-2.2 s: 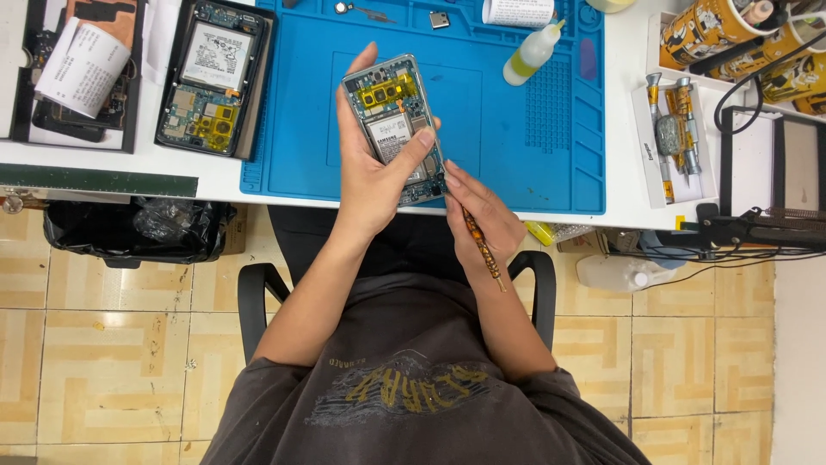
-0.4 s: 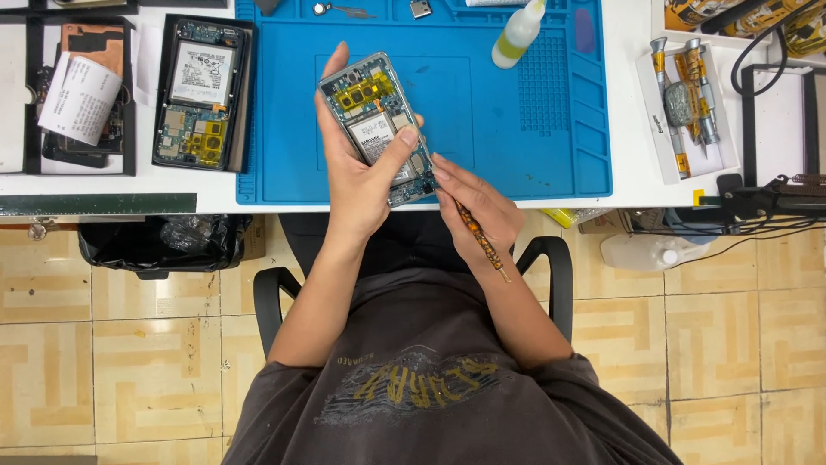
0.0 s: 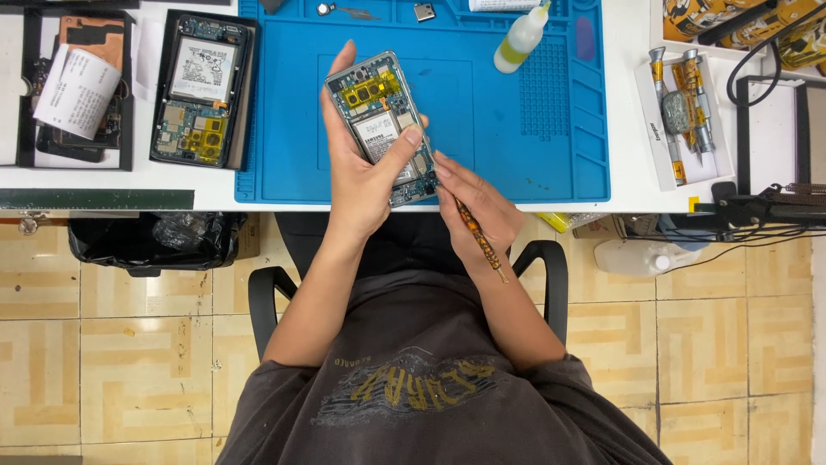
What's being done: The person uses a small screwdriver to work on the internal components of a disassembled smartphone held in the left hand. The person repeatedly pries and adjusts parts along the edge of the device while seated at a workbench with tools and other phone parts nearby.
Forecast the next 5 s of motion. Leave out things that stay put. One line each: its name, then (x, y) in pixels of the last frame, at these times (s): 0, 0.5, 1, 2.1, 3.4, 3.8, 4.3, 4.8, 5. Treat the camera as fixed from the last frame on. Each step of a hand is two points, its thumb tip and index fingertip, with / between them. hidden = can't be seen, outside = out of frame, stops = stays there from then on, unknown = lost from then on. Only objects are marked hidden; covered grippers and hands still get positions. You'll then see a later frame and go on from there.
opened silver-framed smartphone: (382, 130) (380, 132) (382, 131) (385, 130) (390, 132) (391, 133) (390, 134) (394, 134) (401, 132)
thin orange-wrapped screwdriver tool: (469, 221) (466, 220) (515, 203) (473, 173) (474, 177) (480, 180) (484, 184) (488, 186) (481, 182)
left hand: (418, 130)/(352, 56) (416, 128)/(352, 57) (413, 129)/(351, 57) (417, 131)/(357, 58) (424, 130)/(366, 58) (425, 132)/(369, 57) (422, 134)/(369, 59) (425, 133)/(370, 58) (434, 133)/(383, 55)
right hand: (435, 185)/(440, 170) (434, 188)/(438, 172) (500, 165)/(475, 141) (435, 141)/(437, 157) (435, 146)/(438, 160) (437, 152)/(438, 159) (436, 158)/(435, 162) (436, 164)/(435, 160) (438, 150)/(443, 167)

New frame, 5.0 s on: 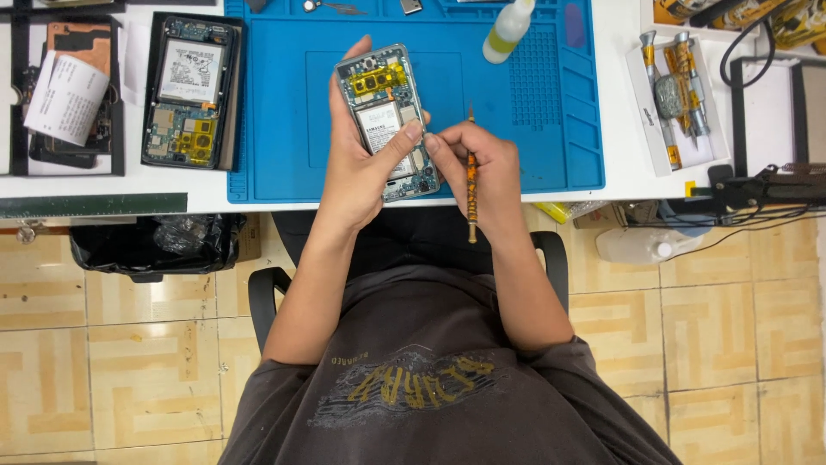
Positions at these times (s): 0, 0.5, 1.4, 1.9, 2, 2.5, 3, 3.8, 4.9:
opened silver-framed smartphone: (387, 124) (402, 124) (401, 127) (402, 127) (403, 129) (398, 127) (396, 127) (400, 130) (400, 135)
thin orange-wrapped screwdriver tool: (471, 172) (486, 180) (488, 179) (483, 176) (489, 180) (486, 176) (481, 174) (482, 177) (464, 170)
right hand: (426, 142)/(433, 159) (440, 154)/(438, 161) (445, 152)/(439, 165) (443, 143)/(444, 168) (444, 152)/(441, 164) (441, 147)/(438, 162) (439, 145)/(436, 161) (434, 154)/(435, 162) (431, 149)/(437, 165)

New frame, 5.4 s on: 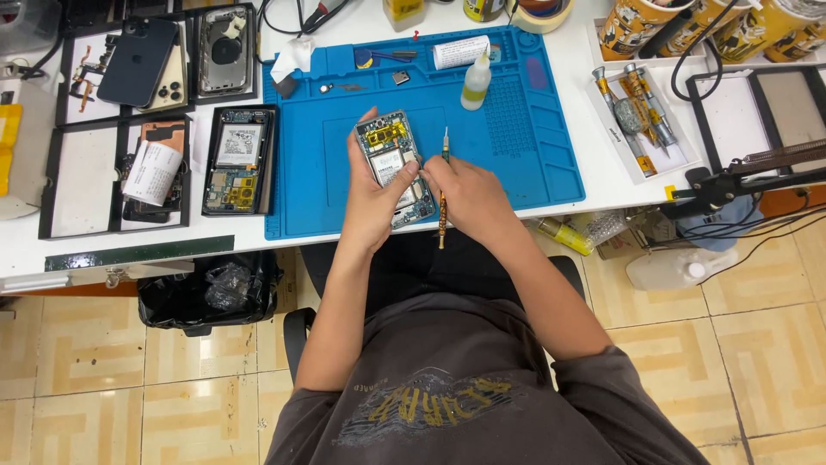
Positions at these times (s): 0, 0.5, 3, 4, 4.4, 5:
opened silver-framed smartphone: (395, 171) (396, 165) (368, 162) (369, 160) (365, 162) (358, 167)
thin orange-wrapped screwdriver tool: (444, 189) (448, 187) (517, 192) (519, 184) (512, 191) (427, 227)
left hand: (415, 164)/(370, 113) (404, 147)/(372, 118) (377, 146)/(358, 125) (378, 143)/(359, 123) (373, 146)/(358, 127) (369, 151)/(354, 130)
right hand: (426, 175)/(435, 188) (433, 171)/(439, 185) (499, 177)/(496, 158) (499, 175)/(496, 159) (489, 176)/(485, 159) (411, 226)/(405, 205)

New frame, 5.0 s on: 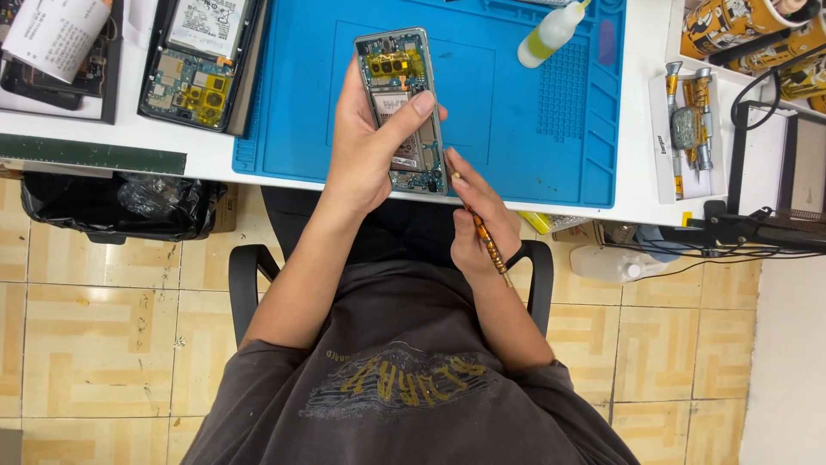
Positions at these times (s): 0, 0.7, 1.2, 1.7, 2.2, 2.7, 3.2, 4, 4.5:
thin orange-wrapped screwdriver tool: (475, 218) (472, 214) (474, 211) (483, 217) (497, 216) (492, 214) (489, 213) (486, 212) (480, 210)
left hand: (428, 97)/(407, 56) (432, 98)/(406, 54) (440, 98)/(411, 53) (445, 96)/(411, 54) (442, 98)/(391, 34) (450, 98)/(416, 55) stops
right hand: (457, 212)/(451, 182) (450, 189)/(448, 165) (453, 190)/(451, 167) (460, 192)/(456, 167) (474, 183)/(467, 165) (467, 190)/(465, 164) (466, 184)/(464, 161) (465, 191)/(458, 167) (460, 186)/(453, 165)

